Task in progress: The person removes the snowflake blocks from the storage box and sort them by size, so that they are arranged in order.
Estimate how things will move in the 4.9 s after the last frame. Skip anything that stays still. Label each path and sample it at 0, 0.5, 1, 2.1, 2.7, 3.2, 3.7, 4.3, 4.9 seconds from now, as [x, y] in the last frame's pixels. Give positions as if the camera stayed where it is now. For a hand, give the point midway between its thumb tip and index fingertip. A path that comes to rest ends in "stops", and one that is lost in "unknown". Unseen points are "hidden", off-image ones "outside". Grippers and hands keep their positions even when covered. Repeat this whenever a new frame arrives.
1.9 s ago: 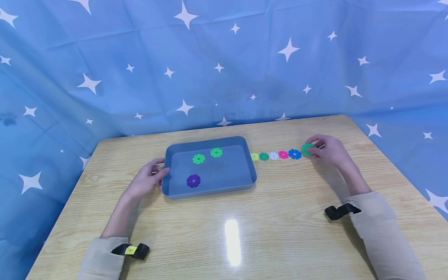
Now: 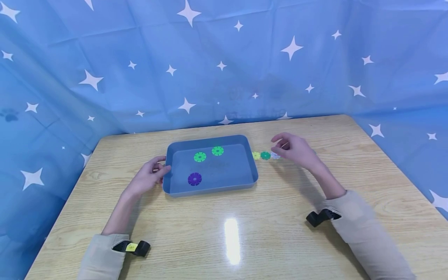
purple snowflake block: [195, 179] [195, 179] [195, 179] [198, 176] [222, 155] [255, 139] [291, 138] [320, 144] [323, 149]
right hand: [278, 146] [248, 148] [219, 161] [204, 174] [227, 155] [261, 141] [297, 140] [326, 145] [331, 149]

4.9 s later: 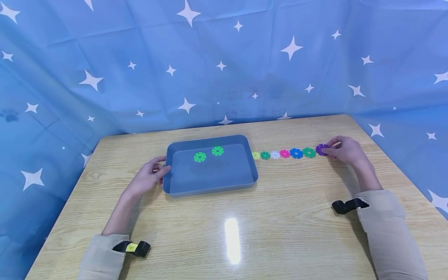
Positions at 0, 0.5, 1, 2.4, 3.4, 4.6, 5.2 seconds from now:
light green snowflake block: [218, 151] [218, 151] [218, 151] [218, 151] [220, 151] [284, 131] [326, 139]
right hand: [331, 149] [331, 150] [313, 143] [225, 149] [225, 151] [290, 133] [332, 139]

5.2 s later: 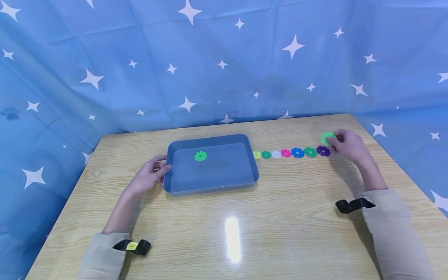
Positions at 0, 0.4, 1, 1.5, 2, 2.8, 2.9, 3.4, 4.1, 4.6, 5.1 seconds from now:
light green snowflake block: [328, 138] [337, 147] stops
light green snowflake block: [201, 156] [201, 156] [201, 156] [201, 156] [201, 156] [201, 156] [201, 156] [201, 156] [201, 156] [211, 149] [239, 137]
right hand: [334, 138] [345, 144] [345, 147] [333, 139] [299, 136] [237, 143] [230, 146] [210, 152] [207, 155] [217, 149] [245, 139]

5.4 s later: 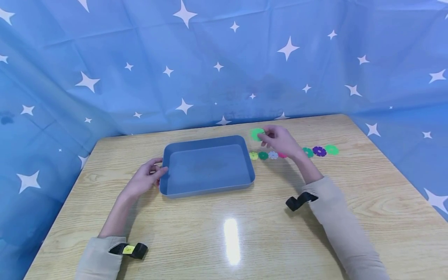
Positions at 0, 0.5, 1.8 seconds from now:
light green snowflake block: [258, 135] [299, 134] [346, 146]
right hand: [265, 138] [306, 135] [355, 143]

